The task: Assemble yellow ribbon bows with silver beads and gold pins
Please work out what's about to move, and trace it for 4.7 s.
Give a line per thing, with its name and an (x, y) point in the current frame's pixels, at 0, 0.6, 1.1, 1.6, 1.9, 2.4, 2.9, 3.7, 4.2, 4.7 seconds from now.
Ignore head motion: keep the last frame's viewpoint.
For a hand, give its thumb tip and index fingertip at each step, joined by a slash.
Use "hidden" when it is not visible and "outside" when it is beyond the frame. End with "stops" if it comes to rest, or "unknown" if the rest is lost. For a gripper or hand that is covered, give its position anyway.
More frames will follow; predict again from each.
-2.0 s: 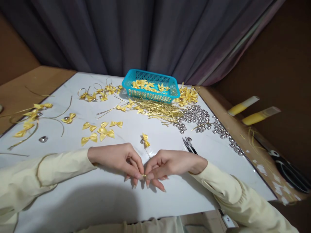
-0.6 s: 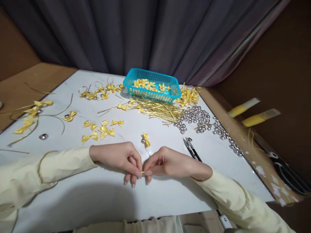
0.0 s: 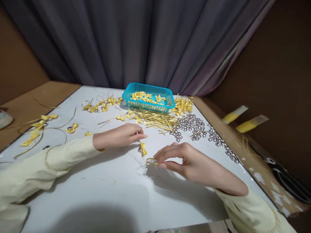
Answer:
yellow ribbon bow with silver bead: (142, 149) (155, 146) (162, 143) (158, 149) (159, 149) (159, 149) (159, 147) (159, 148) stops
gold cord loop: (152, 162) (157, 158) (161, 149) (158, 153) hidden hidden hidden hidden (160, 153) (158, 155)
left hand: (148, 137)/(143, 141) (155, 139)/(148, 147) (159, 146)/(161, 152) (160, 142)/(152, 156) (159, 146)/(155, 153) (159, 155)/(158, 152) (157, 150)/(156, 156) (161, 150)/(157, 156) (159, 149)/(156, 157) (158, 150)/(157, 159)
right hand: (160, 165)/(154, 171) (164, 161)/(160, 165) (165, 147)/(163, 151) (162, 151)/(159, 156) (163, 151)/(160, 156) (166, 152)/(159, 155) (166, 153)/(159, 155) (167, 154)/(161, 158) stops

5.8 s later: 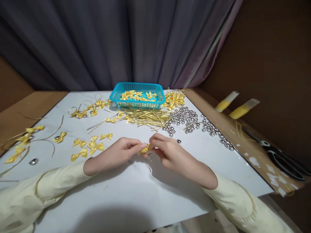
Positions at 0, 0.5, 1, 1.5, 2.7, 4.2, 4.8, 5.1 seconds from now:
yellow ribbon bow with silver bead: (144, 150) (145, 148) (145, 149) (144, 144) (145, 143) (148, 146) stops
gold cord loop: (145, 154) (146, 154) (146, 155) (145, 159) (147, 159) (149, 149) stops
left hand: (147, 145)/(147, 157) (148, 151)/(146, 157) (146, 147)/(145, 158) (143, 146)/(144, 147) (145, 160)/(144, 165) (147, 144)/(146, 151) (145, 146)/(147, 152) (146, 147)/(147, 153)
right hand: (158, 151)/(151, 156) (159, 151)/(152, 155) (159, 151)/(152, 155) (152, 157)/(149, 162) (154, 157)/(148, 162) (154, 147)/(150, 151) (154, 146)/(152, 149) (156, 147)/(153, 151)

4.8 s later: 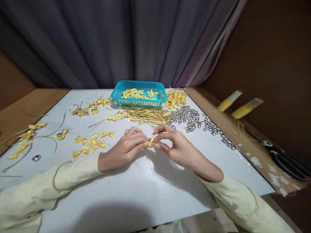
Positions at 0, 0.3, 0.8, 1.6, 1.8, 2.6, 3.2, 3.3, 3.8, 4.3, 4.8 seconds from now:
yellow ribbon bow with silver bead: (150, 142) (150, 144) (149, 144) (148, 144) (148, 144) (145, 132) (141, 128) (140, 124) (140, 126) (144, 129) (143, 129)
gold cord loop: (150, 146) (150, 147) hidden hidden hidden hidden hidden hidden (141, 130) hidden hidden
left hand: (147, 144)/(148, 150) (147, 145)/(148, 151) (149, 147)/(150, 149) (148, 148)/(149, 151) (148, 148)/(149, 151) (144, 133)/(143, 140) (142, 128)/(141, 136) (140, 125)/(139, 133) (140, 126)/(138, 135) (144, 132)/(142, 140) (143, 131)/(142, 140)
right hand: (156, 144)/(153, 147) (157, 145)/(154, 149) (158, 147)/(154, 151) (157, 146)/(153, 151) (157, 147)/(154, 152) (142, 150)/(147, 138) (137, 146)/(139, 152) (141, 143)/(143, 150) (154, 146)/(153, 149) (148, 138)/(146, 137) (142, 138)/(146, 138)

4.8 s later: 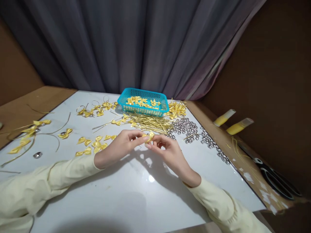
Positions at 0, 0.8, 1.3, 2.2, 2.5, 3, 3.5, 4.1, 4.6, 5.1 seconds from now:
yellow ribbon bow with silver bead: (149, 136) (150, 137) (147, 132) (151, 135) (148, 132) (149, 133) (151, 149) (153, 158) (152, 149) (150, 135)
gold cord loop: hidden hidden (147, 136) (148, 137) (148, 137) (150, 144) (152, 152) (152, 164) (153, 156) (149, 140)
left hand: (149, 138)/(147, 147) (149, 138)/(147, 146) (148, 133)/(145, 142) (149, 138)/(146, 146) (148, 134)/(145, 143) (148, 135)/(147, 140) (152, 148)/(150, 154) (151, 158)/(151, 165) (150, 148)/(150, 157) (147, 135)/(147, 140)
right hand: (147, 145)/(150, 145) (148, 147)/(152, 149) (169, 140)/(171, 139) (153, 140)/(157, 144) (159, 142)/(161, 138) (140, 153)/(140, 157) (168, 133)/(166, 142) (177, 128)/(176, 125) (175, 130)/(170, 119) (190, 134)/(187, 137)

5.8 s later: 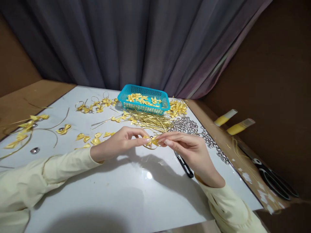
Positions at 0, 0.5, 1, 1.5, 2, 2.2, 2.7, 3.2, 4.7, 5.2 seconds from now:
yellow ribbon bow with silver bead: (153, 140) (152, 141) (149, 131) (152, 141) (152, 140) (151, 140) (152, 145) (153, 144) (152, 138) (154, 143)
gold cord loop: (151, 144) (151, 139) (152, 135) (154, 146) (152, 143) (152, 143) (152, 149) (152, 155) (150, 144) (153, 150)
thin sewing needle: hidden hidden (159, 146) (215, 122) hidden hidden hidden hidden hidden hidden
left hand: (151, 140)/(150, 147) (149, 144)/(149, 148) (145, 134)/(146, 138) (150, 142)/(151, 149) (151, 138)/(148, 147) (152, 140)/(148, 149) (151, 148)/(150, 154) (150, 145)/(150, 152) (150, 136)/(147, 143) (151, 142)/(153, 148)
right hand: (166, 141)/(162, 147) (159, 143)/(158, 152) (156, 149)/(153, 155) (200, 124)/(193, 130) (166, 150)/(157, 151) (168, 146)/(158, 146) (160, 147)/(157, 154) (155, 152)/(154, 157) (158, 148)/(157, 154) (161, 152)/(162, 159)

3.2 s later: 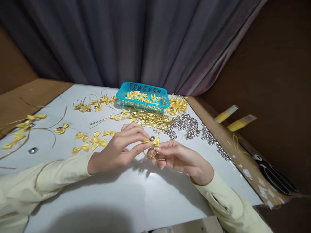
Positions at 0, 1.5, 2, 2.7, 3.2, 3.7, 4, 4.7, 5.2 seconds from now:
gold cord loop: (152, 153) (150, 142) (152, 147) (152, 150) (152, 149) (152, 149) (152, 149) (152, 150) (152, 147)
left hand: (149, 143)/(149, 150) (149, 134)/(147, 141) (150, 139)/(152, 146) (152, 142)/(153, 149) (151, 140)/(152, 147) (152, 141)/(152, 147) (152, 141)/(153, 149) (150, 142)/(153, 148) (149, 137)/(151, 144)
right hand: (155, 150)/(153, 154) (158, 145)/(157, 152) (160, 149)/(161, 157) (162, 153)/(163, 161) (162, 153)/(162, 159) (161, 153)/(162, 160) (161, 152)/(162, 159) (160, 152)/(160, 159) (158, 151)/(160, 158)

